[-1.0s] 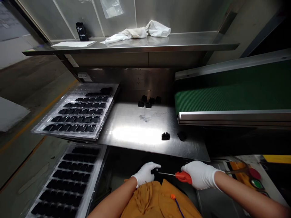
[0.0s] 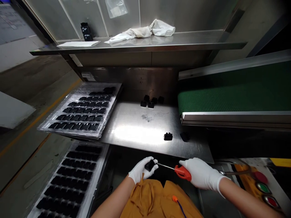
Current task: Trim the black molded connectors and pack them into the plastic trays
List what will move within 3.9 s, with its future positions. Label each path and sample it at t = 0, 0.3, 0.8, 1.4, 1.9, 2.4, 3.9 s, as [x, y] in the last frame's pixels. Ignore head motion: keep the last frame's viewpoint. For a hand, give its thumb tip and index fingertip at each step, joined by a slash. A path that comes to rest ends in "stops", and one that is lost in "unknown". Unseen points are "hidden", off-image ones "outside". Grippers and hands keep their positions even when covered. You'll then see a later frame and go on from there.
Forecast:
red-handled trimming tool: [181, 172] [190, 168] [202, 168] [203, 171] [202, 171] [203, 174] [182, 192]
black molded connector: [150, 165] [145, 155] [152, 162] [156, 165] [158, 159] [156, 159] [145, 165]
left hand: [152, 157]/[152, 158] [139, 144]/[150, 144] [153, 185]/[157, 147] [171, 185]/[164, 167] [157, 154]/[161, 152] [147, 146]/[156, 147] [147, 157]/[145, 158]
right hand: [189, 176]/[183, 172] [195, 171]/[183, 153] [194, 167]/[193, 150] [194, 170]/[193, 153] [193, 170]/[192, 152] [194, 172]/[191, 154] [187, 195]/[178, 179]

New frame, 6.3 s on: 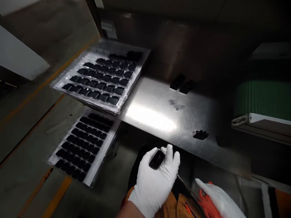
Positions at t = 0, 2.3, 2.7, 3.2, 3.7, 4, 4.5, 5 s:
red-handled trimming tool: [206, 203] hidden hidden [203, 147] [225, 171] [230, 176] [228, 179] [202, 172]
black molded connector: [157, 160] [41, 78] hidden hidden hidden hidden hidden hidden
black molded connector: [201, 135] [201, 135] [201, 135] [201, 135] [201, 135] [196, 137] [180, 152] hidden
left hand: [157, 150]/[157, 149] [53, 79]/[46, 78] unknown

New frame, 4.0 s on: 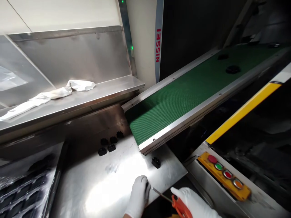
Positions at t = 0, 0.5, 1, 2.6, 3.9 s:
red-handled trimming tool: [178, 206] [180, 212] outside outside outside
black molded connector: [148, 187] outside hidden outside outside
left hand: [147, 185]/[148, 183] outside/[154, 215] [149, 214]/[149, 207] outside outside
right hand: [178, 214]/[173, 201] outside/[178, 209] outside outside outside

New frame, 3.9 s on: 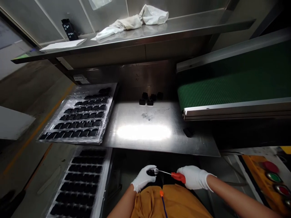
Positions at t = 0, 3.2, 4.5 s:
red-handled trimming tool: [176, 176] [177, 176] [183, 178]
black molded connector: [152, 172] [153, 176] [149, 184]
left hand: [156, 182]/[156, 168] [154, 166]/[154, 164] [133, 169]/[155, 160]
right hand: [186, 185]/[181, 181] [182, 183]/[182, 181] [182, 185]/[175, 173]

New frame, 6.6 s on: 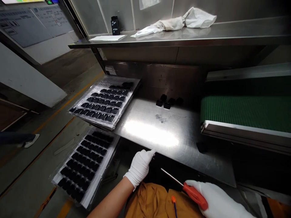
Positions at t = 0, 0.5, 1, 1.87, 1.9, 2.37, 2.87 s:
red-handled trimming tool: [192, 193] [193, 195] [194, 197] [191, 206] [191, 206] [193, 209] [191, 211]
black molded connector: hidden [151, 157] [151, 160] [144, 166] [144, 166] [147, 168] [149, 171]
left hand: [151, 160]/[156, 151] [153, 159]/[154, 149] [152, 152]/[153, 152] [143, 159]/[144, 158] [144, 159]/[145, 158] [146, 161]/[147, 159] [148, 163]/[150, 162]

